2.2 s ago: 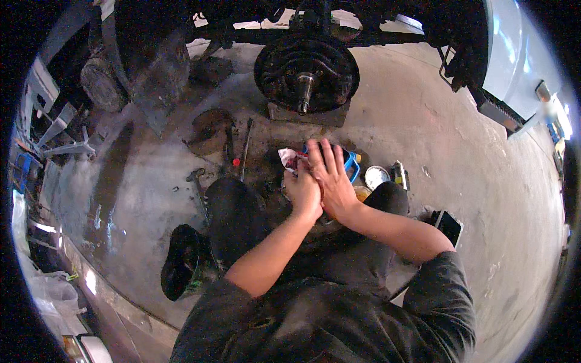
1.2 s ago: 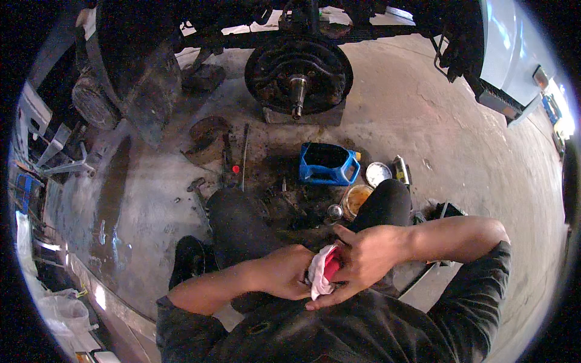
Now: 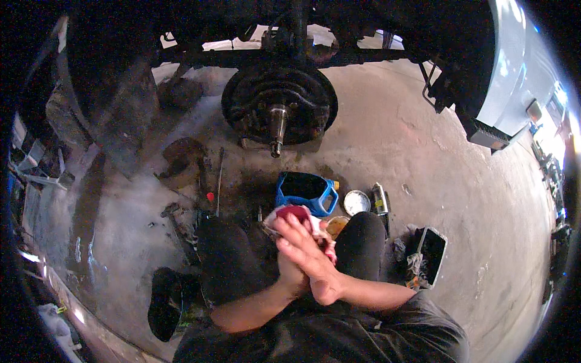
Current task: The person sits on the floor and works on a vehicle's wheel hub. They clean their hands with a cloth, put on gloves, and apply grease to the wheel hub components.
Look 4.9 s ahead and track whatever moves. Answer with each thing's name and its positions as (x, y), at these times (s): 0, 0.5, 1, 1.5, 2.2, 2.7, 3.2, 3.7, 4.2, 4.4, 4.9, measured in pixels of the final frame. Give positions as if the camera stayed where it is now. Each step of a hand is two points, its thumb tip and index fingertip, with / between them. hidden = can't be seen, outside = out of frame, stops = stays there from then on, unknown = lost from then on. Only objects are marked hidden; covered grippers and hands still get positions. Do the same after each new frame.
red and white cloth: (296, 220) (343, 156) (356, 29) hidden hidden hidden hidden hidden hidden hidden hidden
dark work glove with bright orange cuff: hidden hidden hidden hidden (409, 281) (417, 280) (419, 276) (443, 270) (433, 193) (388, 184) (355, 198)
left hand: (274, 224)/(309, 221) (295, 205)/(292, 195) (284, 208)/(284, 209) (288, 219)/(286, 210) (261, 218)/(266, 214) (268, 222)/(271, 221) (262, 220)/(266, 217) (301, 214)/(306, 213) (400, 199)/(400, 203) (389, 171)/(389, 184) (288, 144)/(299, 159)
right hand: (319, 282)/(283, 233) (348, 174)/(350, 162) (365, 42)/(375, 33) (367, 163)/(374, 152) (406, 283)/(399, 286) (416, 280)/(413, 280) (417, 274)/(417, 276) (459, 264)/(457, 267) (456, 187)/(450, 187) (403, 176)/(393, 177) (354, 186)/(362, 177)

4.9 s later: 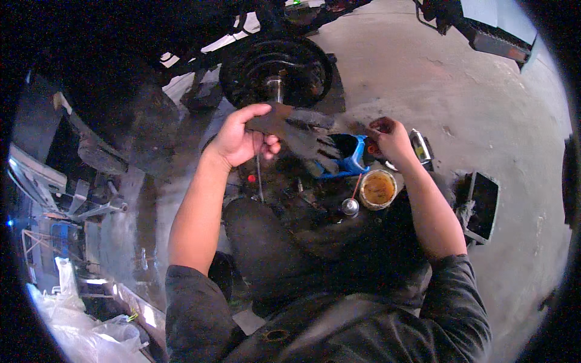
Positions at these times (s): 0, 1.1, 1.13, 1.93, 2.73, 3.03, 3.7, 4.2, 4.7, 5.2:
dark work glove with bright orange cuff: (372, 145) (372, 150) (376, 150) (351, 150) (314, 153) (340, 153) (345, 146) (335, 137) (350, 130) (343, 129)
dark work glove with stained brown cuff: (295, 132) (299, 142) (303, 147) hidden hidden hidden hidden hidden hidden hidden
left hand: (264, 107)/(283, 117) (292, 132)/(281, 127) (295, 135)/(284, 129) (327, 162)/(325, 158) (311, 159)/(309, 160) (328, 153)/(321, 155) (339, 161)/(337, 162) (340, 152)/(335, 158) (361, 170)/(352, 175) (352, 189)/(341, 195)
right hand: (368, 132)/(377, 121) (375, 120)/(376, 113) (377, 118)/(378, 112) (354, 126)/(354, 123) (317, 143)/(316, 140) (339, 142)/(340, 141) (352, 144)/(355, 142) (349, 135)/(344, 137) (358, 142)/(358, 139) (318, 132)/(323, 111)

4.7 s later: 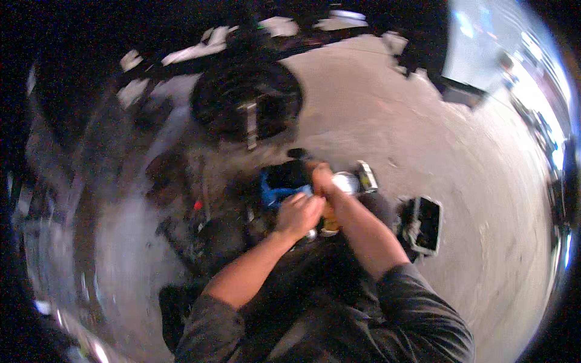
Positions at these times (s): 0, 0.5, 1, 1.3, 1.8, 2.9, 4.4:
dark work glove with stained brown cuff: hidden hidden hidden (275, 196) (285, 175) (249, 196) hidden
left hand: (323, 202)/(315, 207) (316, 220)/(306, 226) (293, 195)/(290, 198) (267, 187)/(267, 181) (278, 180)/(282, 162) (244, 171)/(254, 167) (163, 168)/(170, 169)
right hand: (306, 175)/(306, 171) (271, 165)/(275, 144) (312, 131)/(290, 132) (343, 134)/(304, 136) (283, 170)/(280, 169) (257, 213)/(255, 203) (266, 203)/(266, 196)

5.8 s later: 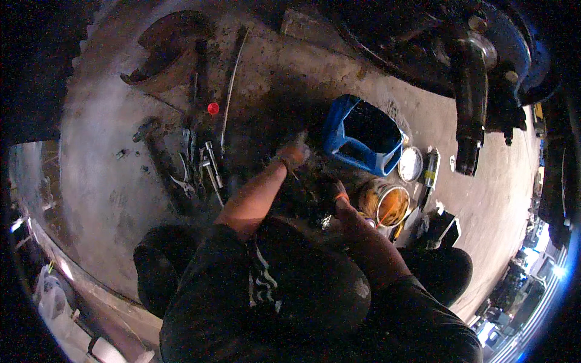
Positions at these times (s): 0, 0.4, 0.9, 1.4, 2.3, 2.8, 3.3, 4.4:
small metal pin: (303, 138) (299, 136) (292, 133) (294, 138) (298, 153) hidden hidden hidden
left hand: (306, 145)/(307, 136) (305, 144)/(305, 137) (288, 139)/(294, 127) (256, 147)/(261, 139) (300, 152)/(308, 143) (221, 164)/(230, 147) (201, 189)/(205, 162) (175, 228)/(179, 214)
right hand: (317, 191)/(319, 181) (320, 195)/(318, 186) (335, 174)/(328, 167) (312, 185)/(314, 165) (302, 150)/(304, 134) (268, 263)/(263, 214) (282, 185)/(281, 171) (264, 152)/(265, 145)

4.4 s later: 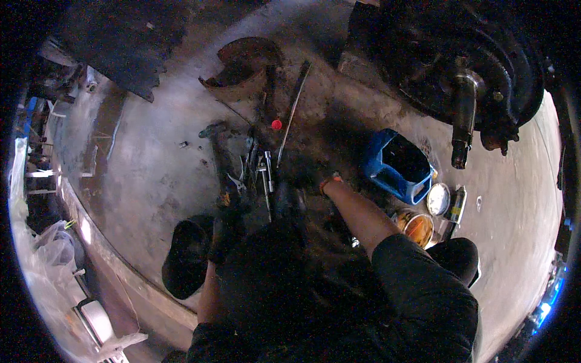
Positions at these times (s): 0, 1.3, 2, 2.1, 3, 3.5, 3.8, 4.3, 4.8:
small metal pin: hidden (459, 197) (449, 166) (449, 164) (459, 167) (462, 165) (469, 166) (466, 165) (463, 164)
dark brake adjuster part: hidden (461, 150) (448, 118) (459, 125) (457, 129) (469, 130) stops
left hand: (225, 210)/(231, 201) (451, 221)/(448, 211) (440, 208)/(451, 183) (439, 209)/(448, 184) (452, 195)/(464, 180) (455, 200)/(465, 179) (455, 199)/(472, 180) (469, 192)/(468, 177) (454, 194)/(464, 177)
right hand: (311, 170)/(313, 165) (439, 158)/(442, 152) (435, 124)/(435, 106) (451, 130)/(451, 112) (465, 122)/(457, 110) (471, 128)/(468, 120) (457, 123)/(453, 114) (474, 124)/(470, 114) (465, 123)/(458, 123)

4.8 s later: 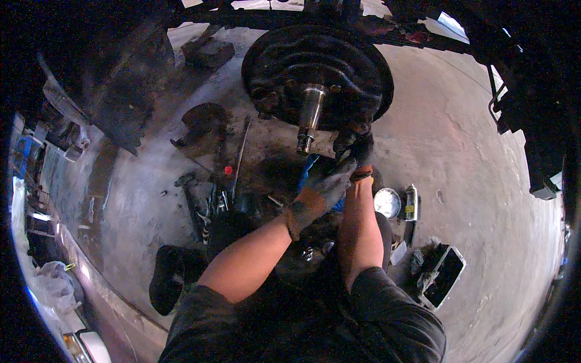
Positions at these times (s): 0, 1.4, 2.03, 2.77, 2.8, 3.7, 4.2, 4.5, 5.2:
small metal pin: (345, 156) (354, 154) (353, 156) (355, 158) (357, 158) (349, 157) (353, 156) (347, 158) (345, 159)
left hand: (344, 182)/(353, 166) (352, 181)/(364, 164) (353, 180)/(367, 157) (352, 184)/(361, 166) (353, 183)/(361, 166) (347, 185)/(358, 165) (350, 184)/(362, 163) (343, 183)/(355, 167) (344, 188)/(353, 168)
right hand: (357, 125)/(350, 128) (362, 131)/(354, 126) (361, 126)/(355, 117) (356, 125)/(353, 110) (358, 123)/(354, 108) (372, 133)/(351, 118) (375, 129)/(353, 113) (358, 133)/(356, 118) (348, 132)/(350, 119)

